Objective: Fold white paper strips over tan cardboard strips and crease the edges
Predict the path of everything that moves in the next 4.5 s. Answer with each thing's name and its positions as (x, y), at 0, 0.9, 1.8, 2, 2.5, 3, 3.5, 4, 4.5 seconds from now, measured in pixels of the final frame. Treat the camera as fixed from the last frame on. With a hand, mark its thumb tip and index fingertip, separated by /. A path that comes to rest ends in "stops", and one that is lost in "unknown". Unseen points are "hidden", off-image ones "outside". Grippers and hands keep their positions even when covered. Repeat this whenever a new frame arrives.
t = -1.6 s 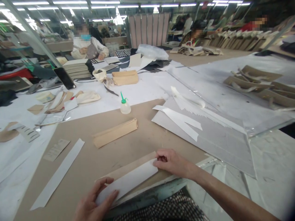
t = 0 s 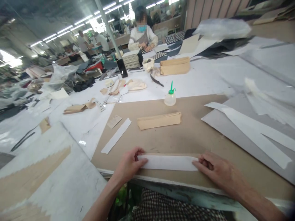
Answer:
left hand: (146, 159)/(144, 155) (146, 160)/(144, 154) (146, 164)/(152, 159) (149, 170)/(156, 165) (145, 172)/(154, 166) (191, 181)/(196, 171) (194, 176)/(196, 169) stops
right hand: (195, 161)/(203, 167) (196, 161)/(203, 167) (201, 163)/(192, 158) (202, 164)/(192, 164) (223, 164)/(207, 159) (220, 186)/(203, 170) (213, 173)/(205, 164) (219, 172)/(206, 168) (214, 169)/(202, 168)

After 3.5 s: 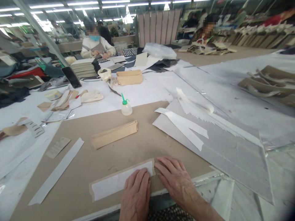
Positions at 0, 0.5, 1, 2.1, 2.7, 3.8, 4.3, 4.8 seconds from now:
left hand: (147, 183)/(149, 174) (147, 183)/(150, 173) (147, 183)/(150, 173) (148, 184)/(150, 173) (150, 186)/(151, 176) (142, 175)/(148, 169) (142, 174)/(149, 165) (142, 174)/(149, 163)
right hand: (161, 172)/(155, 166) (164, 170)/(155, 171) (161, 169)/(153, 171) (162, 171)/(151, 170) (163, 172)/(151, 171) (162, 169)/(151, 167) (161, 170)/(150, 167) (162, 163)/(149, 158)

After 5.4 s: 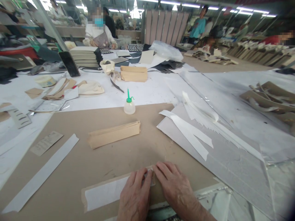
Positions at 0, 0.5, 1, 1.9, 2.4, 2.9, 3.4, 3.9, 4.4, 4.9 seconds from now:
white paper strip: (118, 190) (117, 190) (117, 191) (116, 191) (123, 189) (123, 186) (123, 185) (124, 182) stops
tan cardboard strip: (118, 180) (117, 181) (117, 181) (116, 182) (123, 180) (123, 179) (123, 178) (123, 175) stops
left hand: (144, 182)/(151, 171) (146, 181)/(150, 175) (146, 182)/(151, 175) (146, 182)/(151, 178) (109, 192)/(114, 187) (83, 195)/(79, 200) (76, 204)/(78, 179) (78, 210)/(82, 206) (76, 218)/(84, 203) (76, 216)/(87, 200)
right hand: (163, 175)/(153, 168) (167, 177)/(155, 173) (164, 181)/(153, 173) (167, 180)/(155, 172) (165, 179)/(156, 174) (104, 206)/(92, 203) (106, 205)/(93, 202) (100, 209)/(83, 208) (100, 210)/(85, 210) (103, 210)/(84, 209)

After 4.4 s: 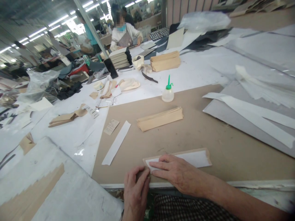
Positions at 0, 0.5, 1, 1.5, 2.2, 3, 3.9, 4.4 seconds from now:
left hand: (145, 179)/(149, 170) (145, 178)/(150, 168) (145, 179)/(153, 173) (144, 174)/(150, 167) (143, 166)/(144, 163) (146, 165)/(148, 161) (145, 168)/(148, 163) (145, 167)/(148, 164)
right hand: (164, 177)/(152, 174) (166, 178)/(151, 173) (167, 178)/(154, 172) (168, 178)/(154, 173) (160, 176)/(150, 167) stops

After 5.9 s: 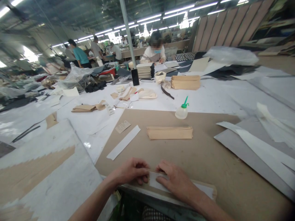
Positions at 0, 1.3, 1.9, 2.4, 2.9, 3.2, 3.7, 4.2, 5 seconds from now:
white paper strip: (180, 185) (170, 184) (179, 188) (186, 190) (181, 190) (184, 190) (181, 192) (181, 205) hidden
tan cardboard strip: (181, 182) (170, 178) (180, 180) (186, 182) (181, 184) (183, 184) (181, 184) (181, 195) outside
left hand: (150, 172)/(148, 174) (151, 176)/(153, 178) (156, 183)/(168, 173) (172, 186)/(185, 179) (199, 188)/(203, 188) (212, 187)/(216, 187) (207, 194)/(216, 189) (209, 218)/(218, 206) unknown
right hand: (161, 178)/(158, 176) (168, 180)/(162, 177) (195, 186)/(188, 181) (210, 189)/(207, 188) (222, 200)/(211, 191) (239, 210)/(221, 198) (230, 211)/(221, 200) (254, 220)/(239, 205) unknown

